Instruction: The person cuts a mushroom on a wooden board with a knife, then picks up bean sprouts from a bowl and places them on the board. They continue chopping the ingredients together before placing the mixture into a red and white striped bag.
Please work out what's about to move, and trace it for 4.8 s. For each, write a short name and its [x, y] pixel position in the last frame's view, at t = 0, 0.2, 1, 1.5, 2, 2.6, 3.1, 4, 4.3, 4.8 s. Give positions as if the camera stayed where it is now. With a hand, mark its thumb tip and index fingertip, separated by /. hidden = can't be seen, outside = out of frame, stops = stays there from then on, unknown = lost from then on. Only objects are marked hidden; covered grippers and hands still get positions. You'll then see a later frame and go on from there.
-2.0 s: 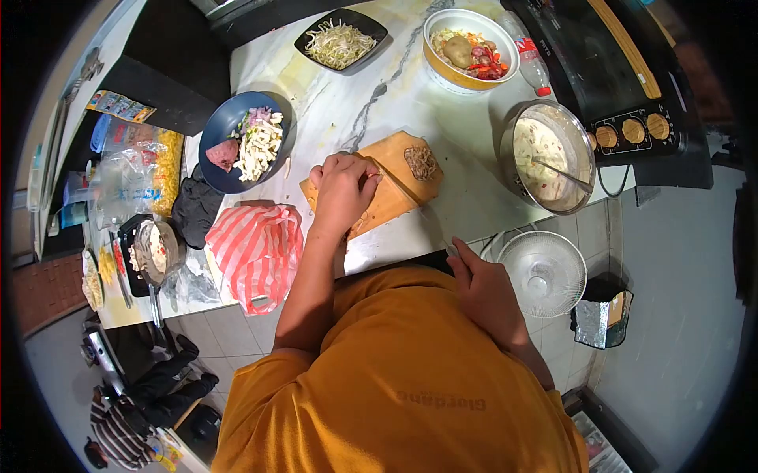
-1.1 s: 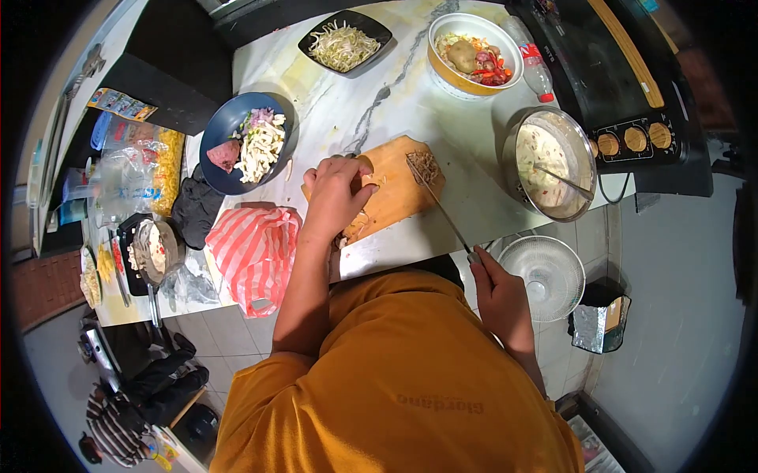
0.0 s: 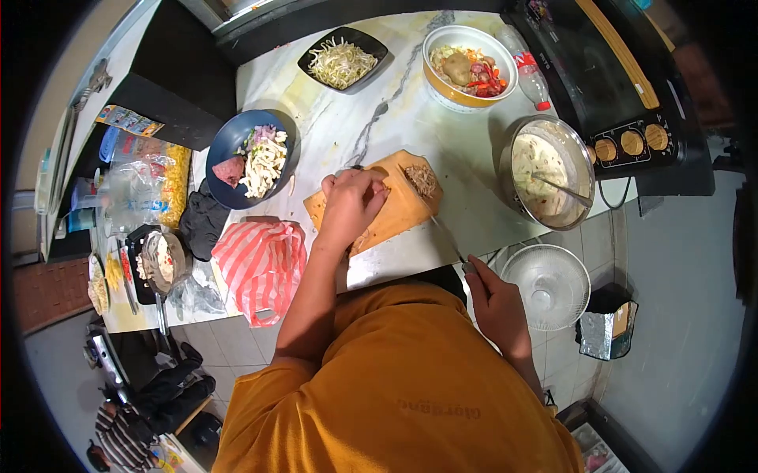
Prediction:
large kitchen knife: [441, 226] [443, 223] [431, 219] [411, 215] [419, 213] [419, 218] [412, 217] [421, 215] [421, 213] [430, 211]
left hand: [382, 191]/[381, 178] [358, 141]/[356, 134] [305, 146]/[303, 145] [306, 225]/[302, 205] [315, 218]/[309, 197] [307, 239]/[302, 225] [309, 232]/[306, 227] [330, 220]/[327, 210] [346, 229]/[342, 218] [356, 213]/[349, 211]
right hand: [470, 275]/[471, 259] [474, 274]/[475, 258] [465, 270]/[463, 258] [444, 257]/[442, 251] [453, 259]/[449, 253] [453, 259]/[449, 251] [447, 259]/[444, 252] [456, 260]/[451, 253] [453, 257]/[450, 248] [460, 257]/[456, 247]

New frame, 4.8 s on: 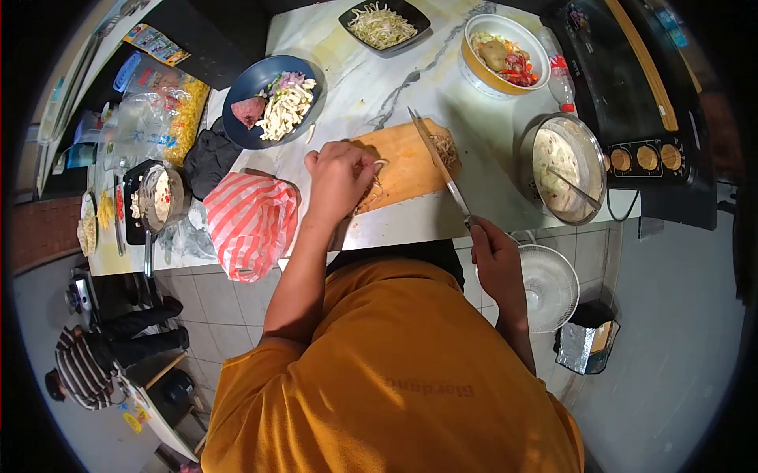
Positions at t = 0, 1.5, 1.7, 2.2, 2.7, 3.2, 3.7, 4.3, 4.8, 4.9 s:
large kitchen knife: [449, 180] [436, 191] [435, 195] [448, 193] [472, 192] [462, 185] [440, 180] [434, 178] [437, 186] [437, 187]
left hand: [374, 169]/[367, 167] [399, 162]/[388, 158] [398, 162]/[387, 157] [393, 161]/[385, 155] [386, 50]/[376, 54] [338, 36]/[347, 33] [333, 131]/[335, 137] [333, 175]/[330, 176] [336, 186]/[334, 180] [337, 185]/[335, 182]
right hand: [473, 229]/[468, 221] [462, 237]/[460, 233] [462, 235]/[461, 232] [470, 238]/[472, 239] [496, 245]/[496, 236] [490, 236]/[488, 230] [473, 227]/[471, 219] [465, 222]/[464, 214] stops

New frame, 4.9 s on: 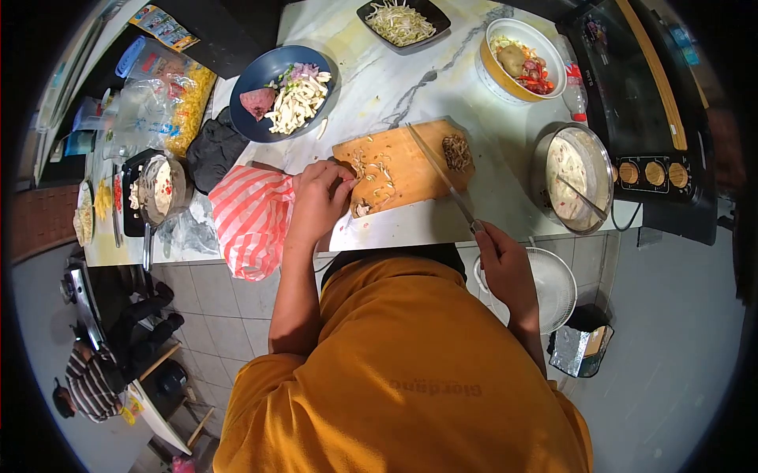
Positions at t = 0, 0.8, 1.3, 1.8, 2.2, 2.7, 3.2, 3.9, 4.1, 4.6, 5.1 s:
left hand: [350, 184]/[347, 180] [377, 184]/[365, 172] [382, 183]/[376, 181] [356, 182]/[345, 167] [349, 171]/[347, 155] [345, 170]/[346, 158] [343, 168]/[341, 164] [371, 175]/[369, 162] [376, 172]/[373, 164] [372, 160]/[370, 154] [373, 167]/[370, 161]

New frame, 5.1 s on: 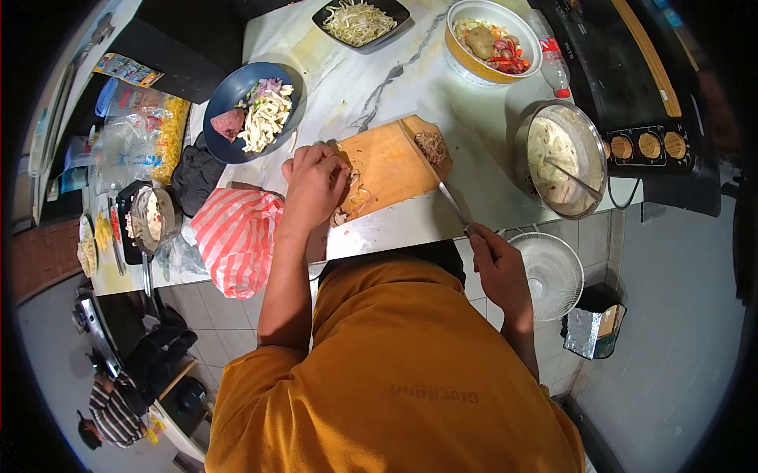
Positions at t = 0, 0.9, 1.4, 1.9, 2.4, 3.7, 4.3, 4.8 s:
left hand: [345, 174]/[342, 168] [378, 163]/[375, 157] [379, 166]/[374, 156] [376, 159]/[375, 152] [372, 153]/[374, 148] [374, 151]/[374, 150] [374, 151]/[375, 148] [369, 144]/[370, 138]
right hand: [473, 237]/[469, 226] [474, 234]/[470, 224] [468, 241]/[466, 230] [477, 247]/[475, 236] [481, 249]/[482, 236] [489, 232]/[491, 223] [492, 221]/[493, 214] [502, 216]/[509, 225]

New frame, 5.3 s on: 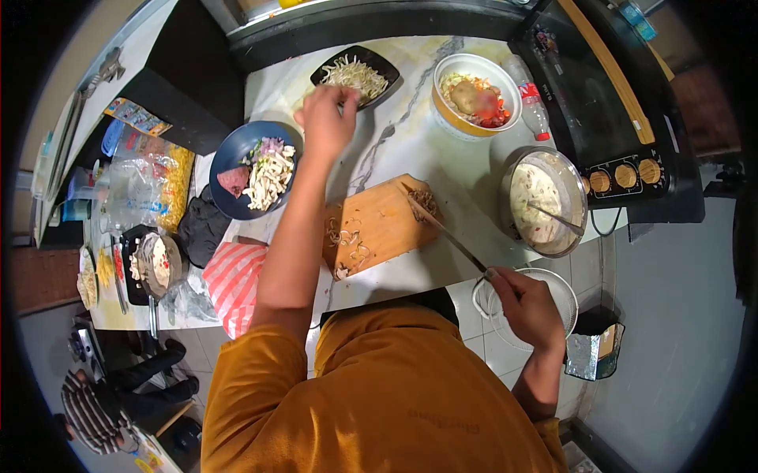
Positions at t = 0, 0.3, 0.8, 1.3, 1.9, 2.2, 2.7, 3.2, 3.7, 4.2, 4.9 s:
large kitchen knife: [454, 240] [428, 250] [432, 241] [435, 237] [442, 238] [445, 247] [411, 253] [387, 256] [396, 250] [410, 240] [411, 239]
left hand: [354, 100]/[351, 98] [348, 92]/[337, 83] [326, 195]/[325, 188] [336, 211]/[332, 204] [344, 205]/[338, 200] [356, 188]/[348, 184] [335, 228]/[329, 223] [323, 244]/[320, 227] [328, 243]/[325, 229] [346, 259]/[343, 251] [345, 264]/[340, 254]
right hand: [495, 280]/[493, 274] [467, 289]/[464, 286] [462, 288]/[458, 279] [467, 288]/[461, 275] [476, 289]/[467, 279] [476, 295]/[468, 285] [445, 292]/[439, 283] [424, 283]/[420, 274] [432, 279]/[427, 272] [441, 274]/[435, 268] [442, 274]/[436, 266]

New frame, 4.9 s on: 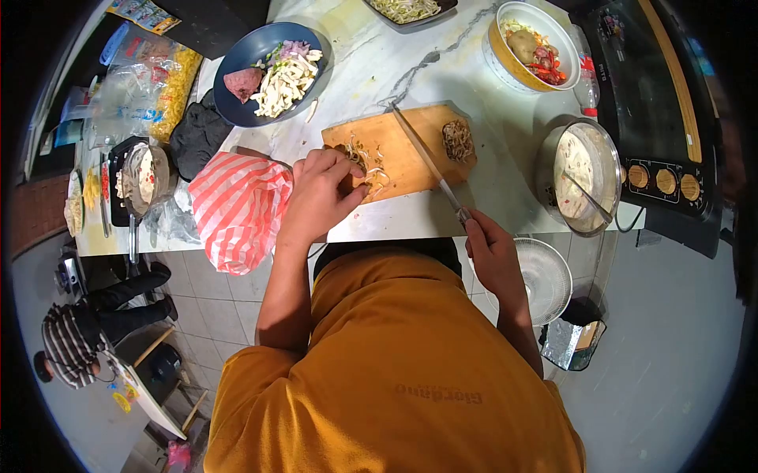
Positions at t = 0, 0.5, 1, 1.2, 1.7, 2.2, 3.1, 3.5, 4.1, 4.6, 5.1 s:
large kitchen knife: [438, 176] [432, 158] [422, 146] [421, 146] [419, 141] stops
left hand: [359, 190]/[356, 177] [322, 142]/[314, 132] [311, 121]/[303, 120] [309, 120]/[303, 123] [279, 88]/[271, 91] [338, 159]/[336, 141] [341, 159]/[345, 143] [344, 159]/[346, 152] [332, 151]/[336, 141] [339, 163]/[340, 154] [340, 171]/[340, 162]
right hand: [468, 222]/[460, 213] [447, 208]/[454, 197] [431, 198]/[448, 174] [431, 200]/[452, 169] [420, 200]/[436, 167] [375, 176]/[380, 147] [358, 194]/[359, 147] [359, 193]/[366, 150] [370, 194]/[376, 152] [390, 189]/[390, 156] [372, 191]/[369, 154]

